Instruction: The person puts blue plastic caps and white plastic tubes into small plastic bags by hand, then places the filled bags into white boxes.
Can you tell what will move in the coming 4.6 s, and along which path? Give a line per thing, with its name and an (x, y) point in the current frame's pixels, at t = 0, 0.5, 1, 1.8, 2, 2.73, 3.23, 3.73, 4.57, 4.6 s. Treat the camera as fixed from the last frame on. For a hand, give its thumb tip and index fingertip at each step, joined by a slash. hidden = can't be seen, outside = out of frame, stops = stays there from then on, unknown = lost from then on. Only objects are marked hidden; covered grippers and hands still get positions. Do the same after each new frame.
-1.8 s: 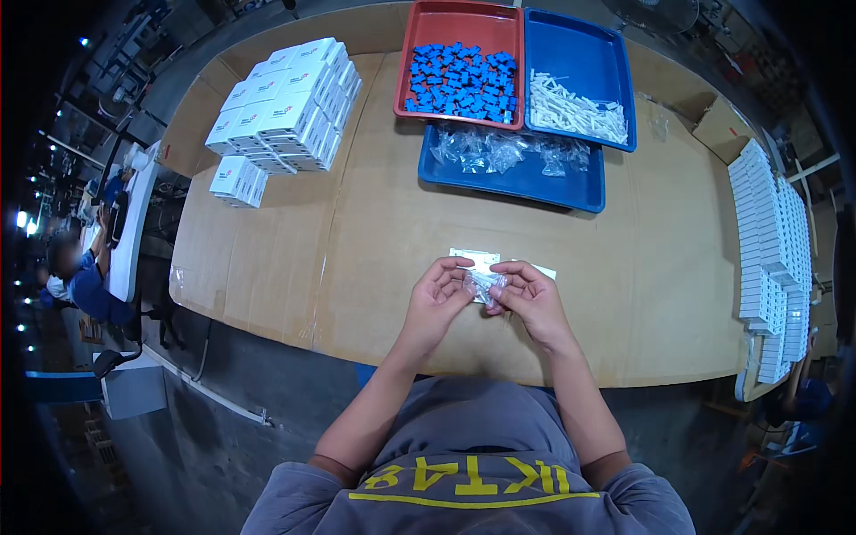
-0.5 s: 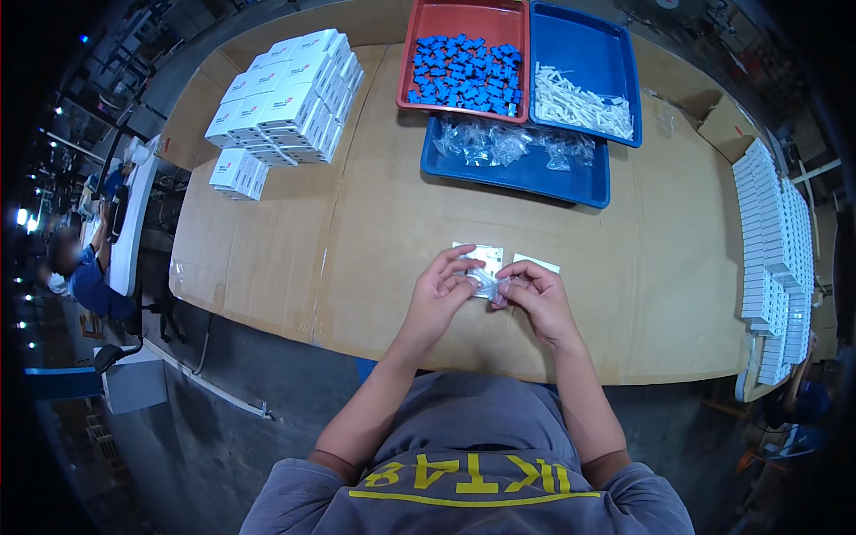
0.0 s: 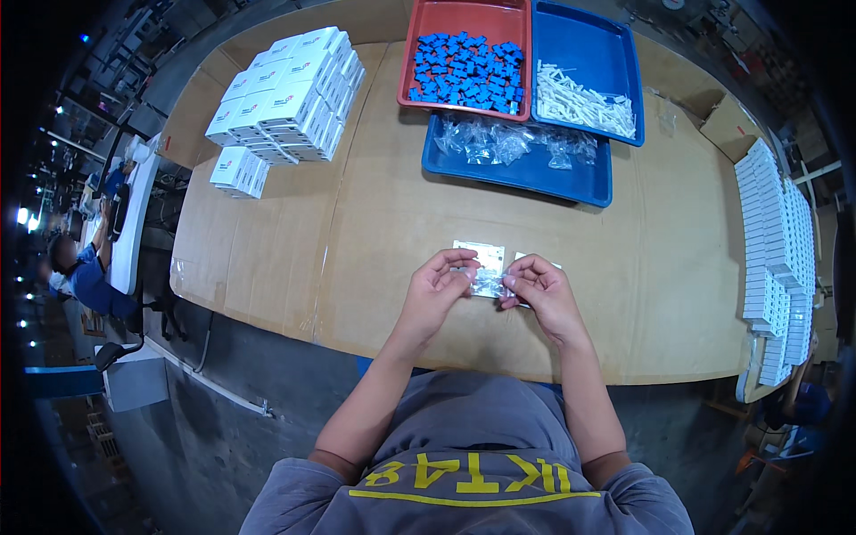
left hand: (470, 270)/(475, 259) (478, 280)/(488, 286) (469, 274)/(477, 273) (472, 268)/(473, 259) (469, 272)/(472, 259) (467, 282)/(468, 270) (466, 290)/(471, 274) (469, 295)/(475, 274) stops
right hand: (509, 279)/(508, 274) (513, 284)/(512, 277) (512, 271)/(503, 257) (500, 270)/(489, 261) (494, 276)/(490, 263) (495, 280)/(497, 276) stops

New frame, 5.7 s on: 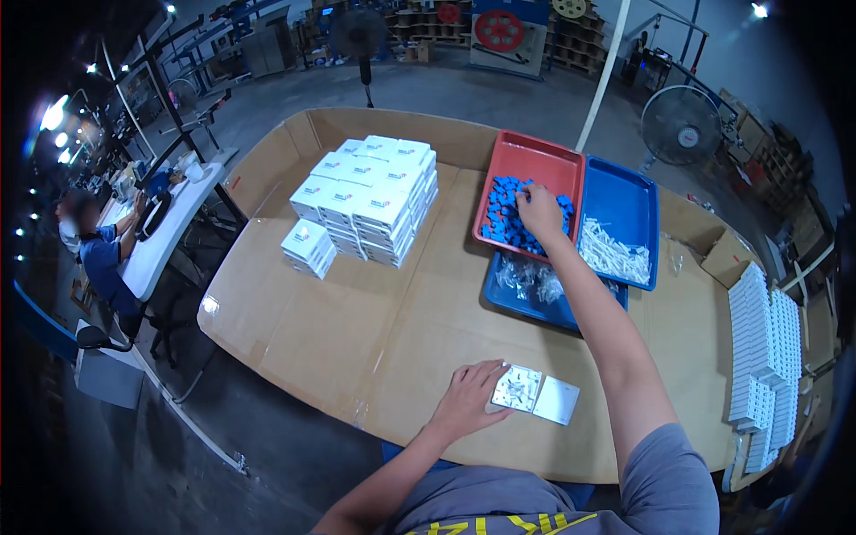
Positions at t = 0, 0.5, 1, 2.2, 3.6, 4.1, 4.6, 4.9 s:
white plastic box base: (516, 388) (516, 388) (516, 388) (507, 409) stops
blue plastic cap: hidden (518, 180) (619, 244) (515, 393) (507, 389) stops
left hand: (510, 409)/(507, 366) (514, 408)/(512, 368) (509, 408)/(505, 369) (506, 427)/(505, 377) (505, 436)/(499, 386) (507, 442)/(497, 395) (508, 432)/(503, 380) (498, 421)/(498, 374)
right hand: (517, 194)/(522, 195) (514, 181)/(524, 176) (615, 251)/(636, 240) (515, 401)/(520, 386) (512, 410)/(513, 394) (512, 420)/(511, 402) (512, 404)/(509, 392) (504, 406)/(506, 388)

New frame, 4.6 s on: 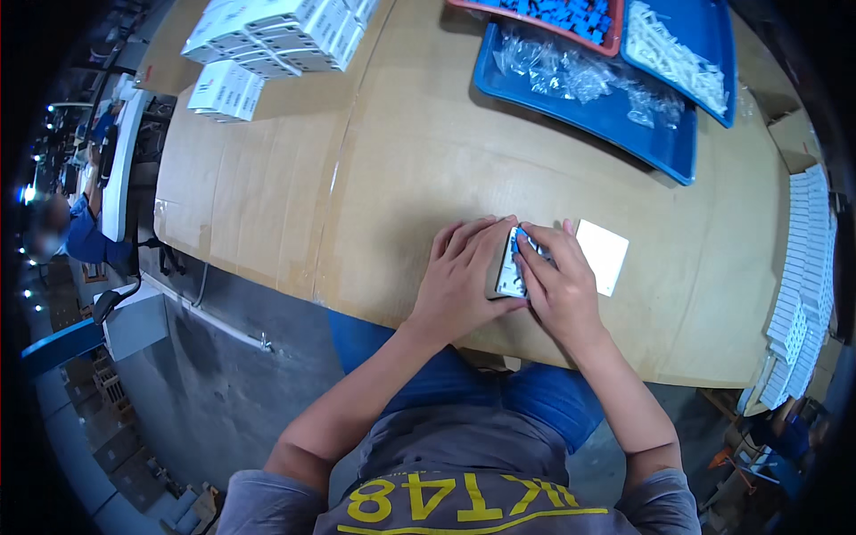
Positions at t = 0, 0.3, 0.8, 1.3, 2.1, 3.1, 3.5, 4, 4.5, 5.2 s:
small clear plastic bag of parts: (525, 244) (525, 244) (525, 244) (511, 257) (491, 308) (528, 338) (525, 340) (525, 338) stops
white plastic box base: (515, 267) (510, 258) (519, 249) (511, 254) (492, 307) (529, 338) (526, 341) (526, 339) stops
white plastic box lid: (599, 257) (599, 257) (594, 253) (602, 261) (655, 278) (564, 328) (545, 348) (536, 337) (533, 328) (529, 327)
blue plastic cap: (520, 242) (516, 238) (505, 220) (505, 224) (520, 323) (550, 361) (548, 365) (548, 361) (540, 357) (541, 355)
left hand: (521, 300)/(513, 223) (508, 283)/(504, 214) (519, 293)/(491, 231) (510, 281)/(482, 221) (443, 269)/(523, 271) (495, 295)/(554, 307) (493, 296)/(556, 303) (498, 291)/(555, 300) (499, 289)/(548, 297) (502, 288)/(546, 299)
right hand: (527, 261)/(523, 242) (515, 263)/(518, 236) (593, 277)/(601, 240) (619, 279)/(615, 274) (670, 303)/(666, 240) (580, 350)/(555, 294) (547, 368)/(533, 317) (535, 348)/(523, 309) (530, 334)/(515, 305) (525, 327)/(510, 308)

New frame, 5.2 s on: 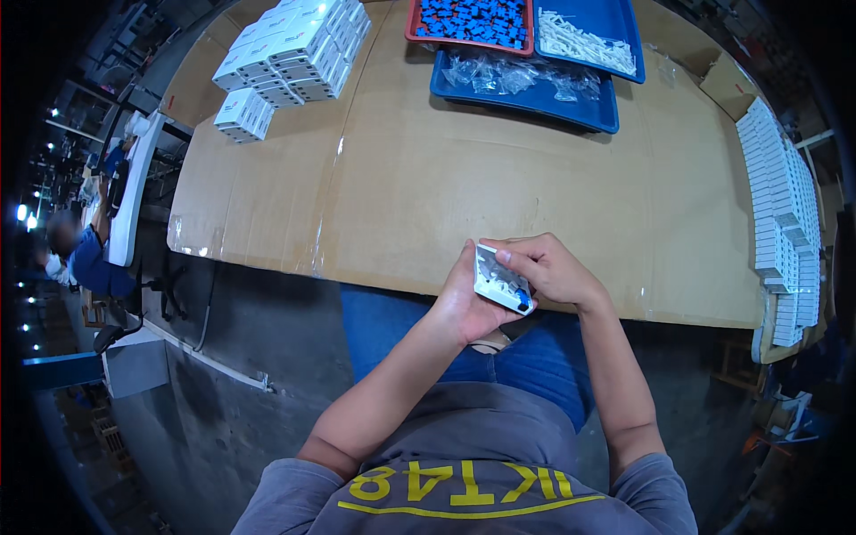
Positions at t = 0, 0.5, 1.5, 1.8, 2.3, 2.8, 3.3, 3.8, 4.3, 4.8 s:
white plastic box base: (500, 282) (501, 281) (483, 300) (491, 303) (494, 299) (525, 272) (527, 276) (530, 247) (532, 292) (531, 291)
white plastic box lid: (502, 259) (502, 260) (501, 292) (505, 298) (508, 293) (529, 288) (530, 294) (526, 262) (532, 305) (531, 305)
left hand: (475, 238)/(515, 246) (472, 237)/(515, 246) (451, 249)/(510, 243) (456, 252)/(513, 241) (469, 258)/(516, 229) (525, 296)/(528, 250) (526, 304)/(533, 267) (483, 258)/(457, 206) (525, 318)/(528, 276) (523, 319)/(529, 277)
right hand: (496, 256)/(483, 251) (501, 255)/(485, 248) (502, 338)/(497, 272) (503, 345)/(500, 277) (511, 345)/(506, 286) (550, 283)/(558, 237) (552, 292)/(551, 254) (540, 277)/(555, 248) (533, 319)/(539, 280) (530, 317)/(539, 280)

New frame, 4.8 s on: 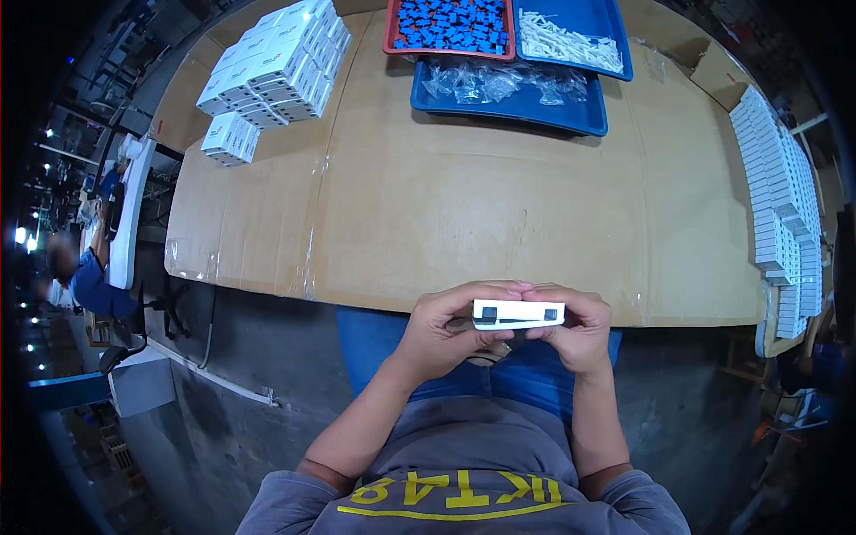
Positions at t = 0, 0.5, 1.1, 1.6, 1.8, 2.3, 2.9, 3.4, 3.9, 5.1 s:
white plastic box base: (519, 310) (516, 308) (516, 304) (507, 324) (501, 315) (492, 300) (511, 299) (494, 284) (509, 289) (789, 227)
white plastic box lid: (519, 324) (516, 322) (516, 315) (507, 334) (501, 326) (493, 298) (516, 298) (487, 285) (501, 288) (789, 227)
left hand: (511, 339)/(515, 297) (504, 337)/(506, 295) (512, 328)/(512, 293) (500, 341)/(512, 309) (501, 338)/(507, 306) (487, 291)/(488, 279) (488, 311)/(531, 322) (500, 315)/(490, 294) (504, 328)/(488, 272) (539, 298)/(538, 276)
right hand: (519, 335)/(526, 298) (518, 335)/(523, 296) (520, 327)/(525, 288) (518, 342)/(520, 306) (512, 337)/(515, 305) (521, 296)/(517, 276) (546, 306)/(542, 277) (527, 342)/(563, 280) (500, 323)/(542, 258) (779, 212)/(797, 232)

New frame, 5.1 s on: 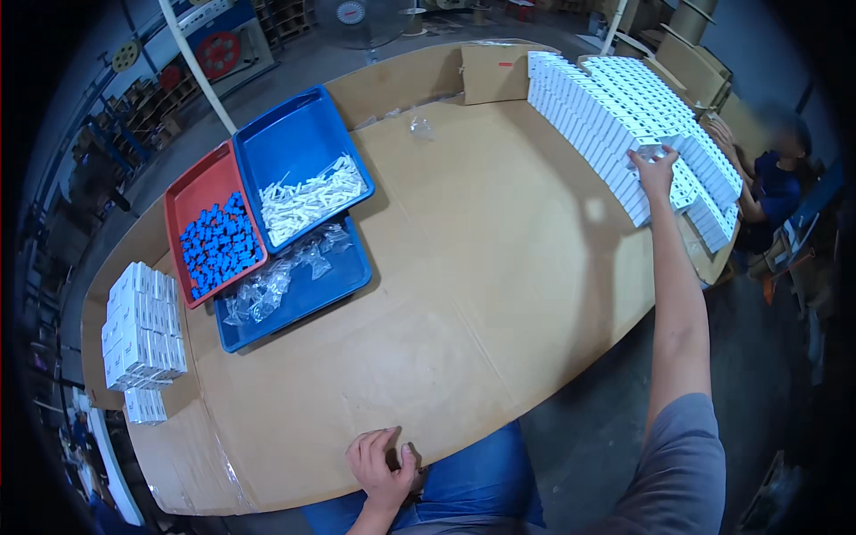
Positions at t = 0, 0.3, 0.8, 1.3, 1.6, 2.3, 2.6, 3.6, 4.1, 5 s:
white plastic box base: (650, 152) (640, 153) (636, 159) (665, 169) (660, 164) (652, 155) (650, 152) hidden hidden hidden
white plastic box lid: (650, 152) (640, 153) (636, 159) (665, 169) (660, 164) (652, 155) (650, 152) hidden hidden hidden
left hand: (403, 448)/(390, 434) (403, 450)/(391, 437) (404, 450)/(393, 437) (406, 449)/(396, 435) (403, 448)/(393, 435) (401, 450)/(392, 438) (401, 449)/(392, 436) (408, 442)/(398, 431) (385, 449)/(380, 435) (222, 468)/(206, 461)
right hand: (630, 151)/(663, 148) (618, 152)/(645, 152) (619, 159)/(644, 155) (663, 181)/(687, 177) (659, 172)/(678, 163) (644, 152)/(660, 140) (640, 151)/(658, 138) (641, 199)/(645, 181) (454, 427)/(448, 421) (126, 297)/(123, 288)

